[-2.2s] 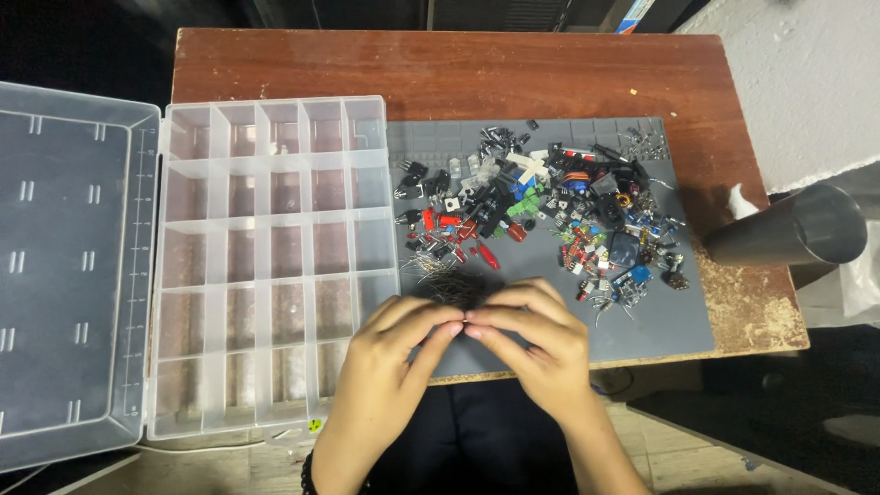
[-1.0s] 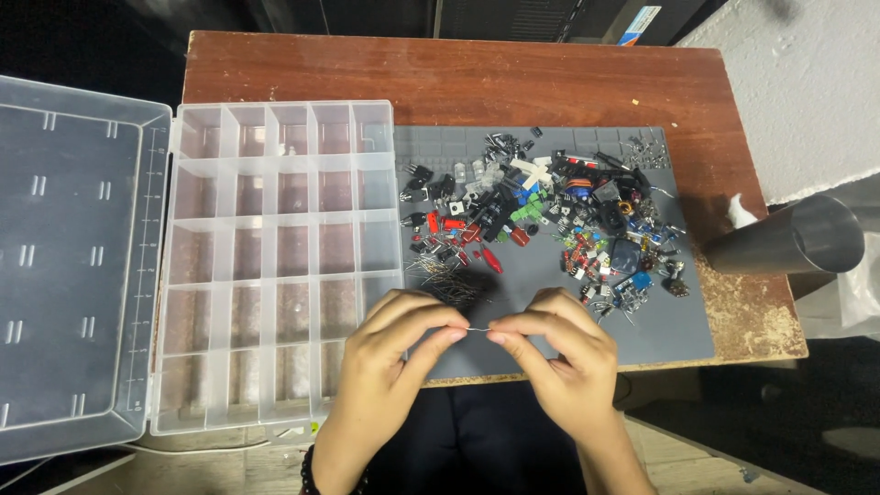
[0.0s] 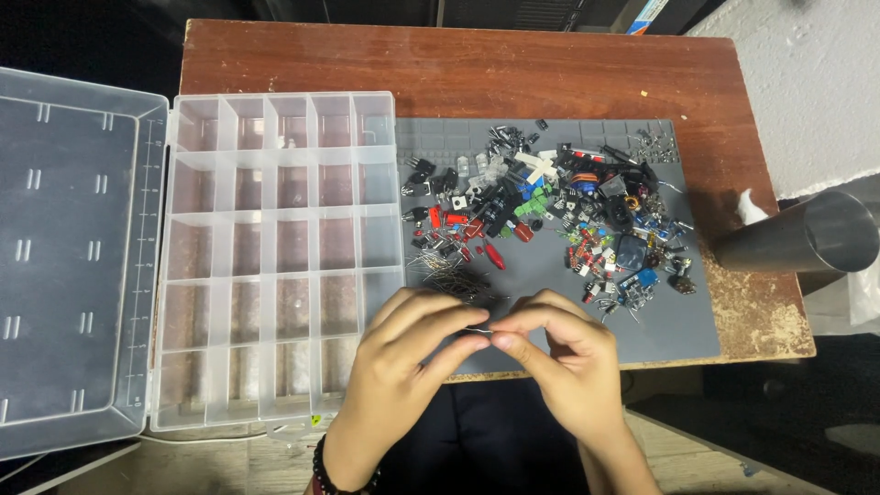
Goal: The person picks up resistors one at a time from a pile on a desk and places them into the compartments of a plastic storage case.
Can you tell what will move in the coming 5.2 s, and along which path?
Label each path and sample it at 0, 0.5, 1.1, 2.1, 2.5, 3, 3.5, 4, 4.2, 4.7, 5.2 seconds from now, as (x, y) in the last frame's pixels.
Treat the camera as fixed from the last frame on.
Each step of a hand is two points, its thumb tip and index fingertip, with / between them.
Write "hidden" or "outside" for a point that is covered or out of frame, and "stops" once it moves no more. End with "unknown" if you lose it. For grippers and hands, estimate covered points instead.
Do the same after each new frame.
small resistor with wire leads: (485, 331) (486, 337) (498, 318) (489, 329) (486, 329) (490, 339) stops
left hand: (483, 339)/(483, 314) (472, 339)/(479, 333) (476, 338)/(468, 299) (477, 346)/(471, 312) (468, 329)/(474, 324) (473, 338)/(477, 335) (493, 355)/(482, 325) (485, 341)/(480, 341) stops
right hand: (495, 335)/(495, 330) (490, 340)/(489, 343) (512, 328)/(508, 328) (500, 334)/(497, 334) (484, 349)/(489, 314) (497, 343)/(499, 340) (502, 338)/(504, 332) (504, 344)/(500, 340) (505, 342)/(501, 345) stops

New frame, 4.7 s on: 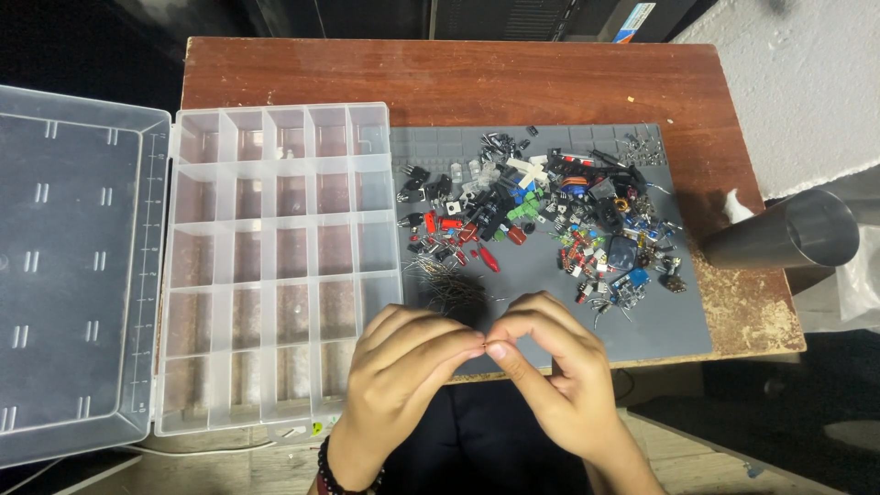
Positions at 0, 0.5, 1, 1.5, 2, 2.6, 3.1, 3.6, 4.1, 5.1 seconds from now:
small resistor with wire leads: (485, 344) (487, 345) (486, 336) (483, 341) (490, 340) (428, 344) hidden hidden hidden hidden
left hand: (470, 346)/(478, 340) (472, 344)/(473, 341) (481, 341)/(480, 327) (472, 343)/(473, 340) (480, 340)/(481, 342) (364, 324)/(364, 326) (364, 336)/(366, 336) (390, 342)/(390, 342) (414, 341)/(414, 341) (446, 332)/(450, 322)
right hand: (494, 342)/(493, 347) (498, 343)/(496, 353) (499, 336)/(497, 331) (494, 342)/(489, 339) (505, 340)/(502, 340) (435, 351)/(443, 354) (381, 375)/(400, 372) (459, 317)/(462, 299) (462, 310)/(458, 302) (483, 301)/(479, 298)

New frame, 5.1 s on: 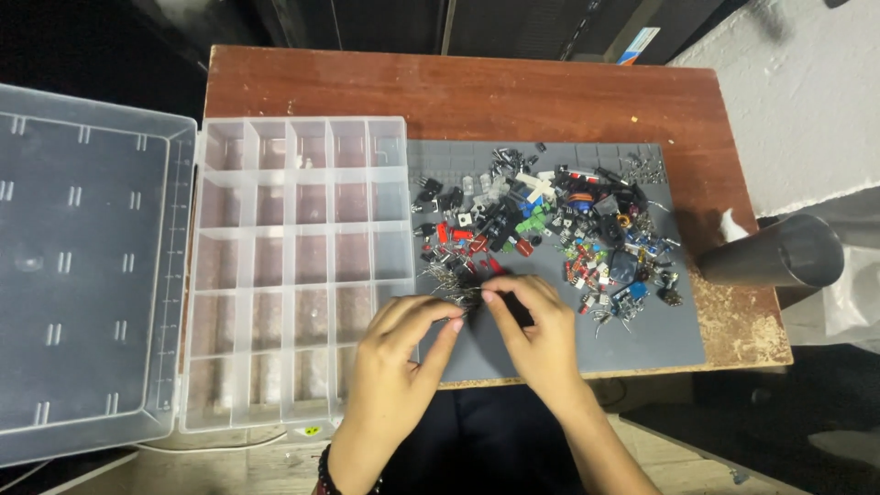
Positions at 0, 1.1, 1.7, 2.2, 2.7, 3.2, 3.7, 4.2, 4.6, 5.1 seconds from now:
small resistor with wire leads: (473, 289) (489, 317) (486, 319) (493, 330) (492, 322) (496, 328) (498, 327) (492, 329) (494, 329) (496, 342)
left hand: (457, 322)/(460, 313) (476, 324)/(482, 315) (472, 320)/(477, 315) (482, 333)/(488, 326) (477, 318)/(475, 321) (485, 327)/(489, 317) (482, 325)/(484, 325) (478, 329)/(482, 327) (481, 332)/(483, 329) (485, 340)/(486, 338)
right hand: (489, 294)/(485, 291) (497, 318)/(494, 316) (489, 333)/(494, 319) (495, 330)/(496, 328) (506, 321)/(506, 319) (504, 328)/(501, 323) (512, 325)/(507, 328) (499, 329)/(498, 327) (501, 332)/(504, 327) (496, 347)/(501, 342)

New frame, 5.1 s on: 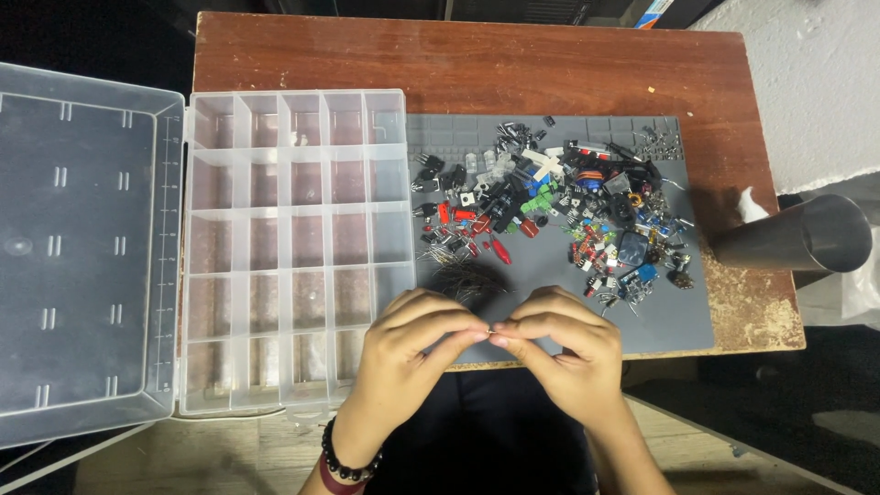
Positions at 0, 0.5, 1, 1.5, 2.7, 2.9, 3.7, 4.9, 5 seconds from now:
small resistor with wire leads: hidden hidden hidden hidden (478, 318) (483, 319) (480, 316) (506, 325) (504, 327)
left hand: (480, 331)/(481, 328) (455, 317)/(457, 315) (401, 294)/(401, 297) (411, 306)/(414, 306) (474, 326)/(476, 308) (467, 324)/(471, 313) (463, 319)/(467, 317) (456, 321)/(463, 318) (474, 337)/(468, 297)
right hand: (491, 338)/(497, 333) (497, 328)/(504, 330) (400, 358)/(415, 377) (399, 391)/(415, 381) (481, 324)/(484, 317) (482, 329)/(494, 314) (486, 328)/(495, 324) (522, 326)/(520, 329) (517, 326)/(516, 329)

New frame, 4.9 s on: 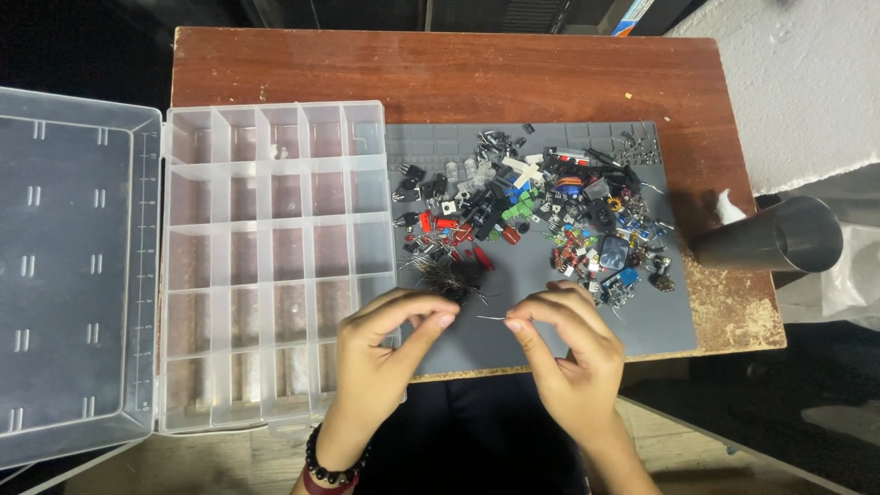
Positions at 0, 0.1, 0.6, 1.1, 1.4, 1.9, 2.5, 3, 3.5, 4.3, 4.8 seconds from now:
small resistor with wire leads: (498, 318) (496, 319) (486, 332) (484, 330) (485, 332) (491, 327) (486, 344) (490, 343) (489, 349) stops
left hand: (449, 315)/(456, 312) (467, 330)/(460, 291) (480, 331)/(479, 328) (472, 329)/(473, 324) (479, 335)/(482, 329) (483, 332)/(486, 327) (482, 341)/(484, 341) (482, 341)/(484, 341) (480, 342)/(482, 342) (477, 342)/(479, 340) (482, 349)/(483, 348)
right hand: (513, 318)/(512, 321) (509, 318)/(508, 321) (493, 332)/(494, 331) (495, 332)/(498, 329) (487, 336)/(492, 328) (491, 331)/(499, 324) (491, 343)/(490, 341) (493, 345)/(498, 337) (491, 358)/(497, 350) (494, 350)/(500, 343) (498, 357)/(506, 349)

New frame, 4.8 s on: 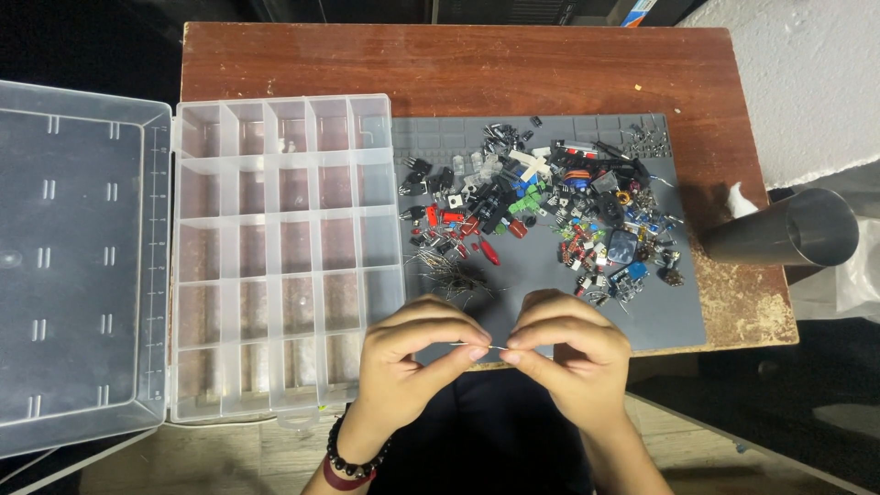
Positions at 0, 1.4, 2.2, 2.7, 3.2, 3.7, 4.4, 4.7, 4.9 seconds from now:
small resistor with wire leads: (492, 346) (489, 330) (392, 367) hidden hidden hidden hidden hidden hidden
small resistor with wire leads: hidden hidden hidden hidden hidden (431, 315) (449, 300) (485, 282) (484, 284)
left hand: (485, 344)/(487, 343) (467, 326)/(467, 328) (362, 324)/(361, 324) (367, 322)/(367, 323) (386, 326)/(385, 323) (405, 327)/(405, 324) (417, 322)/(419, 317) (438, 318)/(444, 310) (450, 318)/(454, 304)
right hand: (501, 352)/(510, 345) (509, 328)/(517, 325) (398, 365)/(402, 369) (383, 399)/(397, 372) (442, 326)/(446, 307) (445, 313)/(444, 308) (457, 302)/(457, 295) (499, 281)/(495, 281) (500, 285)/(498, 285)

